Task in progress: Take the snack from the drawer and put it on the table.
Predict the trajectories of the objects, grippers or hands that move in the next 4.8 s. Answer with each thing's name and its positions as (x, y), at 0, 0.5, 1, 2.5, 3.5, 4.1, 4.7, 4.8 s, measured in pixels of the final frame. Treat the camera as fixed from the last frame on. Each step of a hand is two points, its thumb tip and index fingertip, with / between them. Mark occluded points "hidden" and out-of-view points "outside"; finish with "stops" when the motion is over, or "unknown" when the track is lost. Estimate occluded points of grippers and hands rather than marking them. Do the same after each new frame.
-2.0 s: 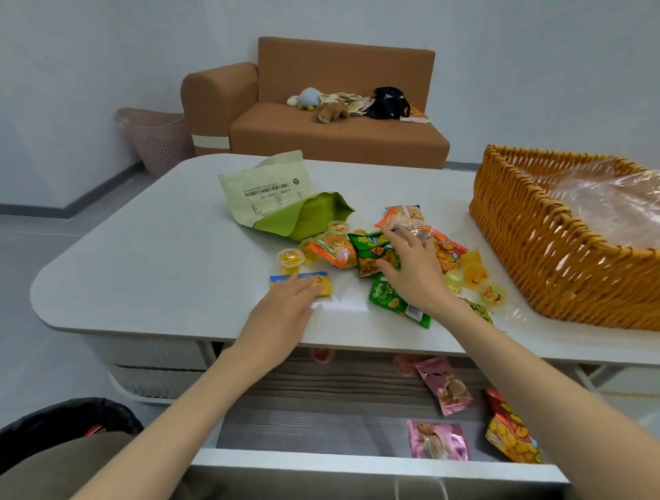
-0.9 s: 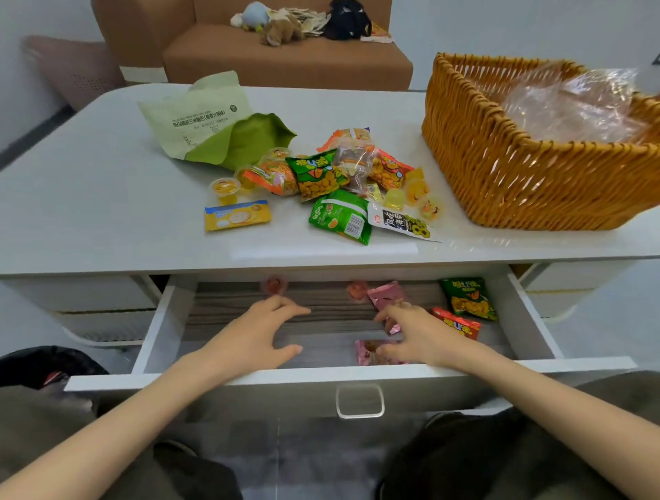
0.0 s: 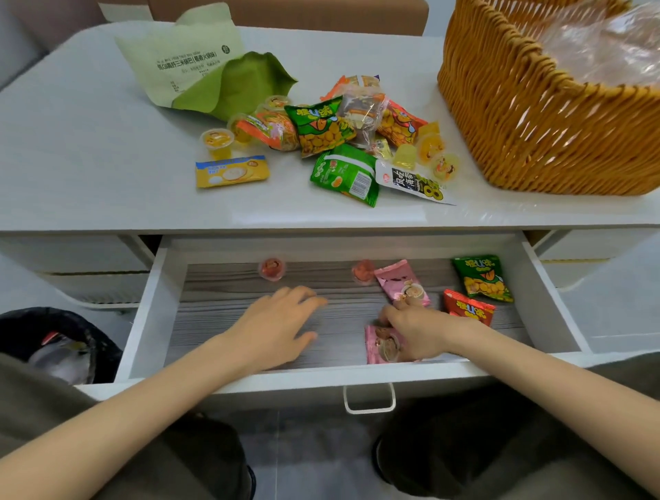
pink snack packet: (386, 344) (413, 297) (405, 304) (238, 157) (279, 157) stops
pink snack packet: (402, 285) (400, 276) (395, 286) (229, 152) (235, 144) stops
pink jelly cup: (272, 269) (276, 278) (280, 287) (174, 167) (177, 158) stops
pink jelly cup: (363, 271) (363, 271) (363, 271) (363, 271) (363, 271) (369, 275) (374, 279) (376, 279)
red and yellow snack bag: (469, 308) (469, 308) (469, 308) (469, 308) (469, 308) (468, 316) (479, 278) (479, 279)
green snack bag: (483, 278) (483, 278) (483, 278) (483, 278) (483, 278) (483, 278) (459, 277) (455, 277)
left hand: (321, 326)/(332, 288) (286, 292)/(291, 256) (288, 302)/(293, 278) (181, 167)/(185, 153) (349, 291)/(359, 262) (363, 285)/(367, 270) (382, 288)/(385, 271) (384, 287)/(388, 271)
right hand: (396, 354)/(384, 321) (399, 281)/(408, 288) (390, 307)/(420, 264) (257, 178)/(243, 163) (419, 296)/(410, 287) (457, 338)/(450, 277) (452, 277)/(475, 274) (456, 274)/(481, 277)

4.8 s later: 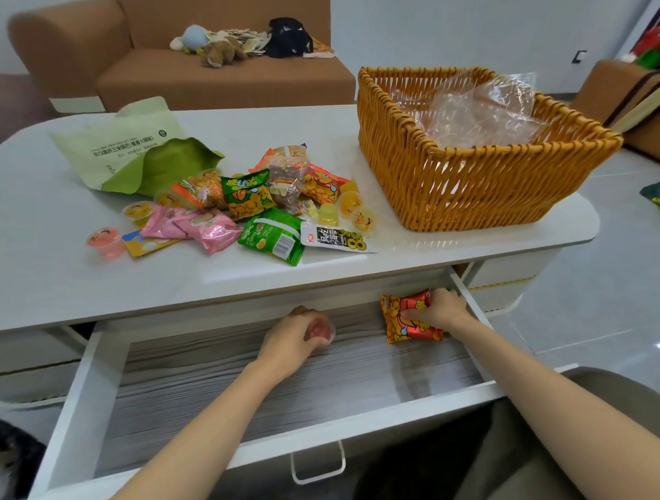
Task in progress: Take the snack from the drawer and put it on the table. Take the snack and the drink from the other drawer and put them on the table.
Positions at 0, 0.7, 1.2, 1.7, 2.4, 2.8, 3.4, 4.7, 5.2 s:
white drawer with grey lining: (304, 397) (304, 397) (304, 397) (304, 397) (304, 397) (304, 397) (304, 397) (293, 320) (293, 321)
pink jelly cup: (320, 330) (321, 340) (260, 285) (237, 246) (239, 239) (245, 211) (245, 222) stops
red and yellow snack bag: (410, 316) (379, 357) (357, 301) (348, 201) (343, 193) (334, 174) stops
green snack bag: (392, 312) (362, 321) (339, 255) (353, 169) (335, 163) (326, 149) stops
left hand: (328, 337)/(331, 320) (330, 349)/(332, 327) (271, 296)/(275, 267) (249, 253)/(247, 229) (247, 237)/(244, 209) (251, 207)/(244, 179) (235, 254)/(230, 210) (215, 335)/(215, 281) (179, 219)/(183, 182)
right hand: (397, 312)/(422, 311) (372, 358)/(375, 333) (362, 307)/(355, 276) (359, 192)/(379, 171) (311, 231)/(306, 202) (307, 209)/(302, 182) (280, 281)/(272, 224) (318, 302)/(292, 272) (291, 238)/(279, 201)

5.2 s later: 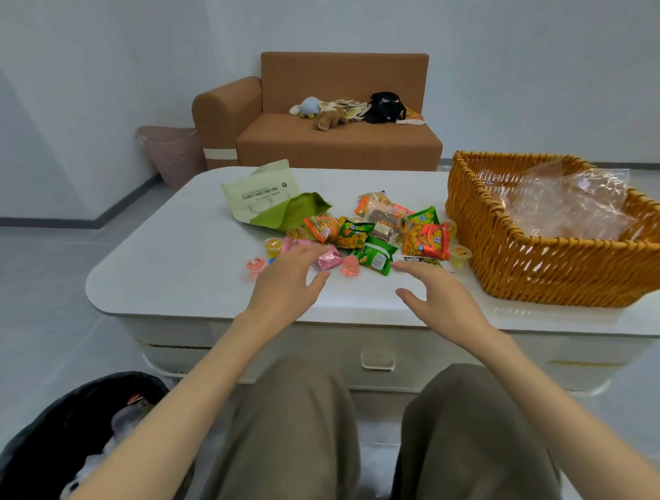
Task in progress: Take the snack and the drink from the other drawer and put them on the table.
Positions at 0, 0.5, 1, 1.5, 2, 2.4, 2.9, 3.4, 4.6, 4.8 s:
left hand: (327, 264)/(331, 240) (354, 225)/(353, 211) (342, 110)/(341, 111) outside outside outside outside outside (455, 24)/(442, 28) (442, 28)/(432, 34)
right hand: (396, 288)/(390, 259) (374, 233)/(370, 218) (391, 112)/(384, 109) outside outside outside outside outside (447, 18)/(440, 21) (425, 26)/(420, 29)

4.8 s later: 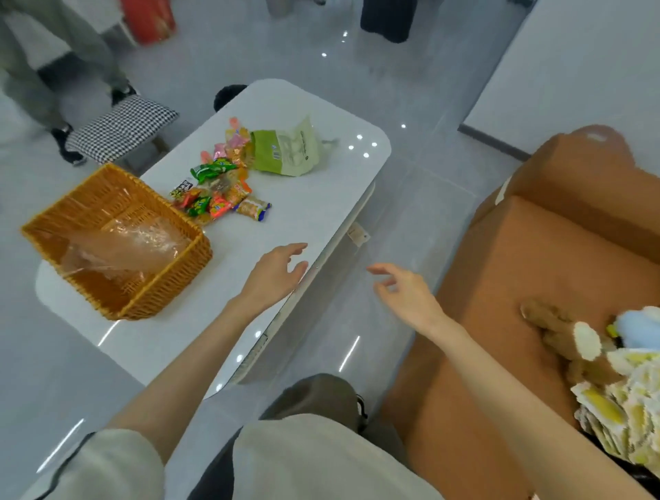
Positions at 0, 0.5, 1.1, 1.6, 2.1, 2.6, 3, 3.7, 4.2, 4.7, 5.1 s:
white drawer with metal handle: (304, 289) (304, 289) (304, 289) (304, 289) (337, 262) (339, 267) (341, 278) (328, 282) stops
blue-edged snack packet: (253, 208) (253, 208) (253, 208) (253, 208) (253, 208) (253, 208) (253, 208) (253, 208) (248, 211) (272, 225) (289, 246)
orange snack packet: (237, 193) (237, 193) (237, 193) (237, 193) (237, 193) (237, 193) (237, 193) (237, 193) (241, 197) (257, 205) (251, 210)
left hand: (305, 261)/(306, 243) (291, 210)/(285, 201) (322, 243)/(313, 239) (328, 270)/(318, 262) (334, 283)/(320, 273) (326, 276)/(318, 282) (333, 285)/(328, 297) (300, 256)/(290, 250) (269, 260)/(257, 253) (271, 259)/(259, 252) (264, 261)/(253, 253)
right hand: (376, 284)/(366, 267) (345, 206)/(333, 201) (347, 232)/(338, 235) (334, 265)/(319, 258) (344, 273)/(326, 264) (344, 258)/(340, 258) (358, 273)/(354, 271) (320, 232)/(315, 229) (246, 223)/(234, 202) (267, 229)/(256, 215) (250, 223)/(240, 208)

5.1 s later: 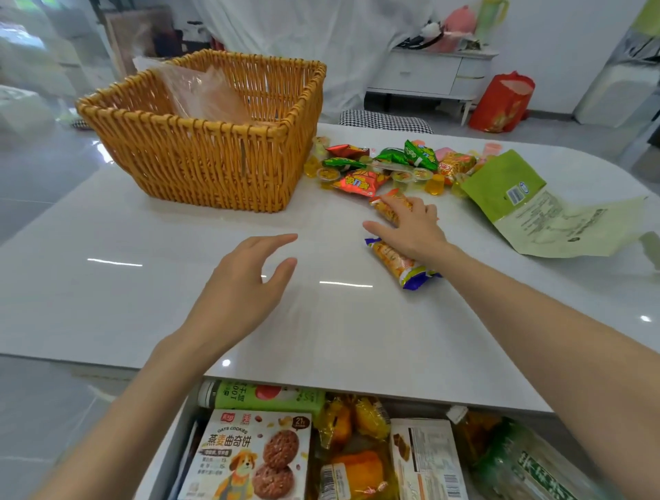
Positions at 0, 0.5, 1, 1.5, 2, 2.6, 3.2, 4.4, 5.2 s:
blue-edged snack packet: (400, 264) (400, 264) (400, 264) (400, 264) (400, 264) (354, 306) (427, 331) (415, 310) (432, 312)
orange snack packet: (390, 205) (338, 244) (338, 244) (350, 242) (299, 233) (284, 325) (333, 370) (372, 311) (360, 309)
red and yellow snack bag: (361, 182) (361, 182) (365, 192) (416, 252) (404, 236) (375, 289) (485, 331) (451, 293) (484, 308)
left hand: (292, 255)/(297, 225) (331, 287)/(321, 235) (321, 282)/(320, 235) (376, 259)/(339, 213) (319, 264)/(295, 194) (321, 360)/(269, 268) (382, 425)/(312, 310) (410, 350)/(350, 264) (352, 497)/(342, 447)
right hand: (366, 221)/(382, 199) (367, 211)/(357, 202) (382, 211)/(372, 206) (412, 249)/(423, 224) (390, 241)/(426, 197) (360, 304)/(362, 273) (461, 346)/(463, 317) (445, 327)/(452, 304) (379, 429)/(367, 378)

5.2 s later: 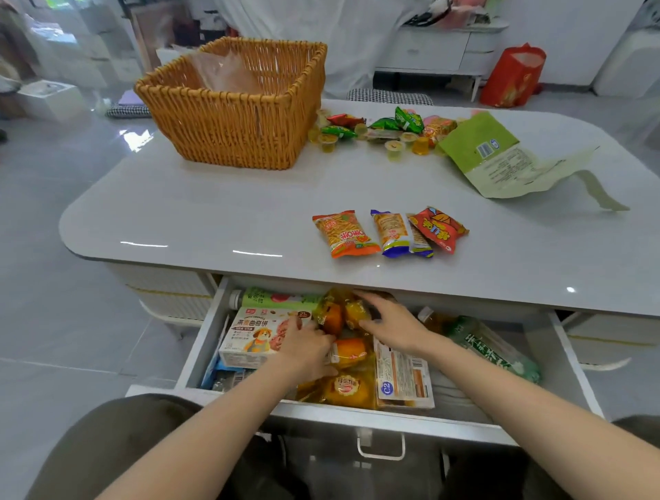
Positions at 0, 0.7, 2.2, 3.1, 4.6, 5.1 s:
yellow pouch with barcode: (348, 352) (321, 353) (330, 179) stops
pair of yellow pouches: (342, 313) (355, 326) (415, 176) stops
yellow pouch with round label: (348, 388) (348, 388) (348, 388) (367, 380) (424, 204) (429, 206)
yellow snack pouch: (308, 389) (308, 389) (308, 389) (308, 380) (374, 192) (376, 193)
left hand: (339, 366)/(334, 340) (305, 355)/(320, 324) (349, 230)/(350, 203) (293, 381)/(318, 338) (373, 235)/(374, 210) (372, 342)/(370, 324)
right hand: (359, 319)/(352, 287) (359, 324)/(355, 312) (411, 235)/(411, 228) (372, 387)/(372, 368) (431, 240)/(424, 211) (424, 368)/(417, 359)

